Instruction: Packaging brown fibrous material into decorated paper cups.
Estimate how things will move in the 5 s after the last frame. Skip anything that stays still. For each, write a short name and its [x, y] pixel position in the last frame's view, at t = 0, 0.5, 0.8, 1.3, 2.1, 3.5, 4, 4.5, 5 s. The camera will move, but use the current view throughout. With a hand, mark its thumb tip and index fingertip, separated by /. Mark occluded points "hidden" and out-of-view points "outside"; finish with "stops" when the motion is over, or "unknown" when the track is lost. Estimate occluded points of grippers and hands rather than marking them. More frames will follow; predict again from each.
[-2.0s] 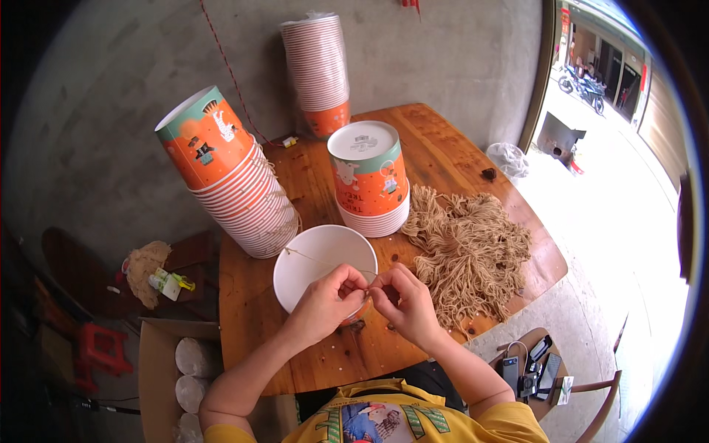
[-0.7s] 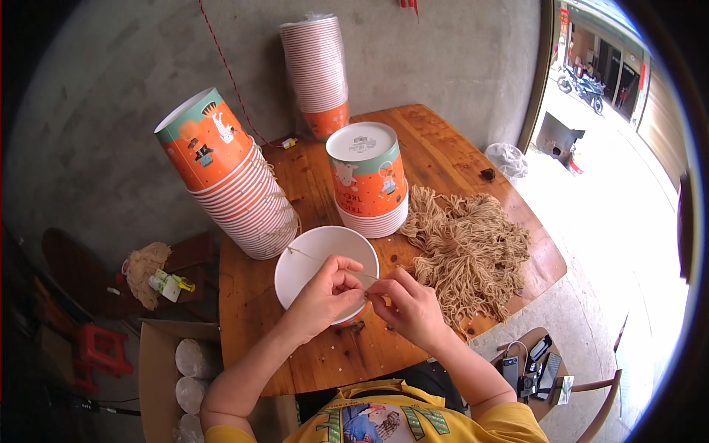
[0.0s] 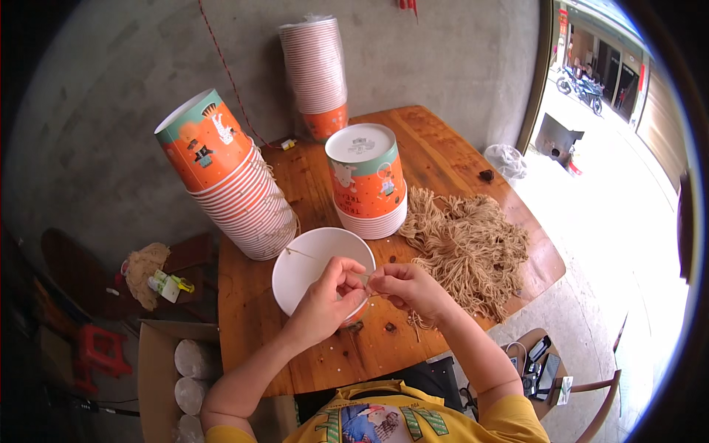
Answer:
orange and teal paper cup: [321, 271] [321, 271] [322, 271] [320, 267] [324, 267] [319, 273] [293, 330] [246, 226] [182, 106]
brown twine strand: [321, 261] [321, 261] [321, 262] [325, 261] [326, 262] [341, 299] [309, 297] hidden hidden
left hand: [362, 291]/[360, 272] [362, 292]/[361, 272] [363, 298]/[366, 276] [350, 290]/[351, 287] [355, 291]/[353, 286] [336, 317]/[329, 315] [271, 284]/[273, 282] [269, 295]/[191, 212] [177, 121]/[134, 94]
right hand: [372, 285]/[371, 291] [372, 292]/[375, 289] [375, 291]/[377, 290] [375, 300]/[379, 295] [372, 300]/[375, 291] [354, 290]/[348, 280] [354, 371]/[334, 322] [299, 155]/[291, 149] [229, 83]/[231, 67]

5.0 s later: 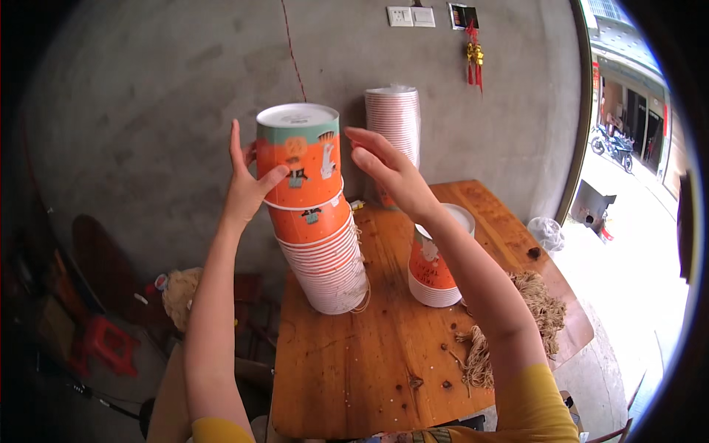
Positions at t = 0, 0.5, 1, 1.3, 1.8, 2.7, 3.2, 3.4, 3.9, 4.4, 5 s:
orange and teal paper cup: [299, 157] [302, 189] stops
orange and teal paper cup: [434, 255] [434, 255] [451, 243] [464, 203] [448, 295] [407, 321] [407, 321] [407, 321] [407, 321] [407, 320] [405, 327]
brown twine strand: hidden hidden hidden hidden hidden [450, 372] [452, 355] [440, 369] [449, 373] [460, 333] [425, 344]
left hand: [290, 170]/[238, 125] [298, 234]/[262, 194] [359, 313]/[357, 298] [379, 318]/[379, 305] [426, 327]/[424, 303] [449, 389]/[450, 369] [429, 384]/[438, 383] [424, 384]/[420, 384] [441, 371]/[432, 370] [407, 337]/[414, 325] [383, 348]/[393, 328]
right hand: [362, 153]/[353, 133] [424, 249]/[430, 213] [429, 225]/[433, 214] [451, 192]/[455, 175] [504, 308]/[498, 294] [459, 369]/[459, 363] [477, 338]/[479, 333] [477, 343]/[475, 332] [454, 370]/[448, 372] [461, 344]/[457, 348] [424, 353]/[427, 349]

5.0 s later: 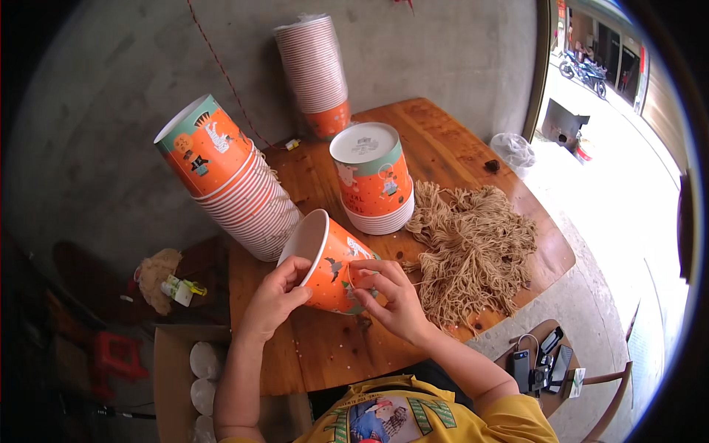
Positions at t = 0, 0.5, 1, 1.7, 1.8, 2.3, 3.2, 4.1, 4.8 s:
orange and teal paper cup: [329, 266] [327, 264] [322, 283] [325, 274] [323, 282] [332, 280] [340, 276] [333, 281] [335, 267]
brown twine strand: [357, 282] [354, 279] [408, 292] [410, 302] [410, 297] hidden hidden hidden [356, 278]
left hand: [309, 292]/[318, 269] [309, 298]/[323, 257] [315, 288]/[319, 263] [314, 298]/[316, 280] [321, 282]/[324, 264] [353, 209]/[352, 229] [324, 268]/[332, 252] [287, 324]/[299, 310] [304, 291]/[303, 286]
right hand: [358, 294]/[361, 289] [361, 292]/[364, 289] [354, 313]/[356, 307] [349, 325]/[353, 319] [352, 314]/[355, 307] [368, 274]/[371, 273] [379, 275]/[381, 273] unknown

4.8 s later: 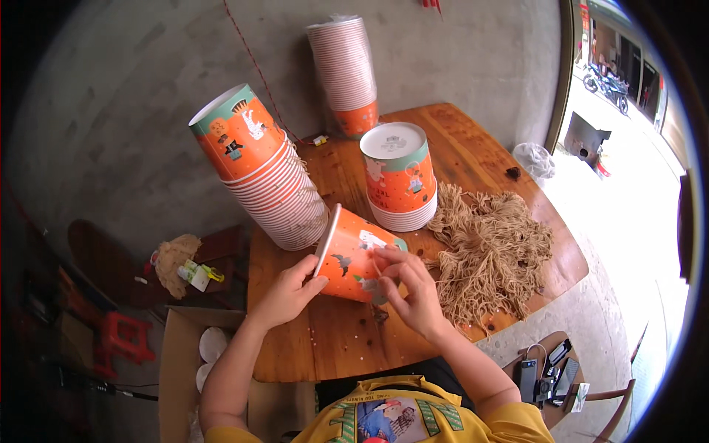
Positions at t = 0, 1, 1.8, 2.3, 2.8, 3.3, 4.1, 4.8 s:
orange and teal paper cup: [357, 257] [346, 260] [348, 262] [345, 261] [339, 260] [339, 263] [339, 272] [346, 269]
brown twine strand: [377, 269] [378, 280] [382, 280] [359, 284] [362, 279] [359, 285] [385, 285] [385, 268]
left hand: [324, 279]/[324, 275] [348, 289]/[357, 260] [351, 294]/[361, 266] [350, 284]/[354, 274] [345, 284]/[353, 270] [348, 291]/[353, 265] [377, 277]/[378, 283] [383, 279]/[387, 262]
right hand: [381, 281]/[387, 276] [386, 290]/[388, 286] [384, 286]/[386, 284] [366, 290]/[366, 288] [367, 286]/[368, 279] [368, 282]/[375, 279] [386, 290]/[392, 287] [387, 274]/[386, 273]

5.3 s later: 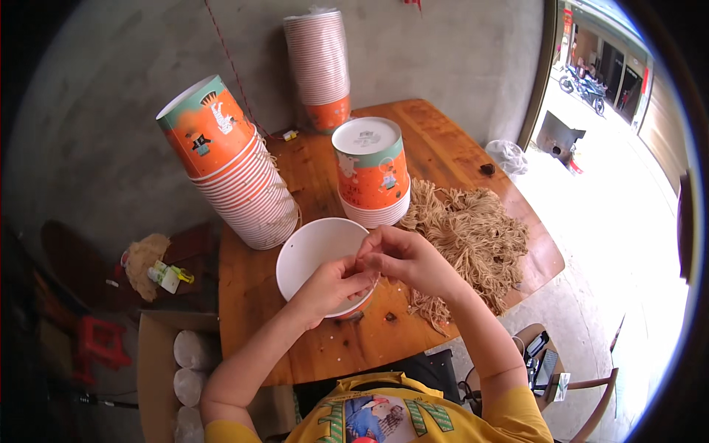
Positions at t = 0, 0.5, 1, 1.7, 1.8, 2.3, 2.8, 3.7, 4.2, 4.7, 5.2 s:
brown twine strand: [363, 262] [377, 270] [377, 276] [379, 275] [378, 275] [373, 282] [384, 270] [377, 281] stops
left hand: [371, 274]/[376, 277] [368, 273]/[375, 277] [369, 273]/[373, 274] [363, 284]/[366, 264] [361, 285]/[365, 267] [358, 282]/[356, 276] [369, 283]/[365, 265] [367, 286]/[366, 272] [366, 284]/[365, 279] stops
right hand: [369, 261]/[366, 258] [384, 281]/[390, 276] [364, 294]/[372, 288] [370, 283]/[375, 276] [370, 284]/[375, 279] [371, 287]/[373, 282] [379, 278]/[383, 282] [384, 283]/[385, 278] [384, 284]/[386, 279] [385, 283]/[388, 280] [387, 285]/[393, 281]

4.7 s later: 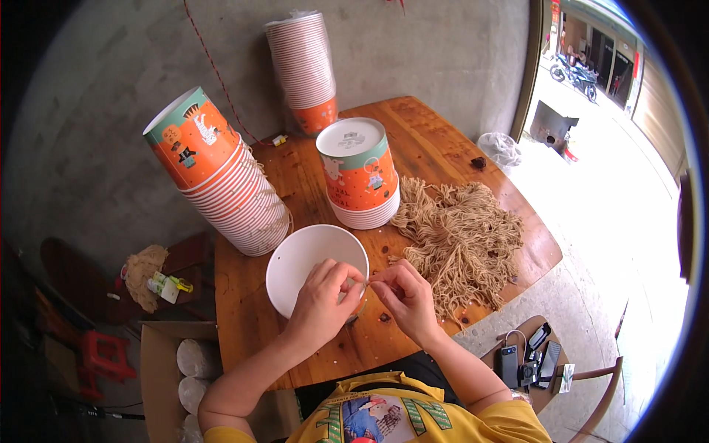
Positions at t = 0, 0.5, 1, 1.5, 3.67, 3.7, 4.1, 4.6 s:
orange and teal paper cup: [317, 271] [317, 272] [316, 272] [320, 272] [323, 285] [323, 284] [306, 279] [299, 280]
brown twine strand: [368, 282] [371, 282] [367, 285] [365, 291] [320, 279] [320, 279] [326, 253] [326, 267]
left hand: [357, 288]/[356, 281] [359, 284]/[356, 281] [356, 286]/[353, 283] [360, 289]/[354, 284] [294, 333]/[293, 330] [293, 333]/[293, 330] [257, 288]/[260, 287] [299, 298]/[296, 275]
right hand: [374, 285]/[377, 281] [376, 286]/[382, 282] [376, 289]/[377, 283] [371, 293]/[373, 286] [331, 268]/[338, 265] [328, 267]/[333, 264] [429, 233]/[417, 224] [370, 283]/[365, 276]

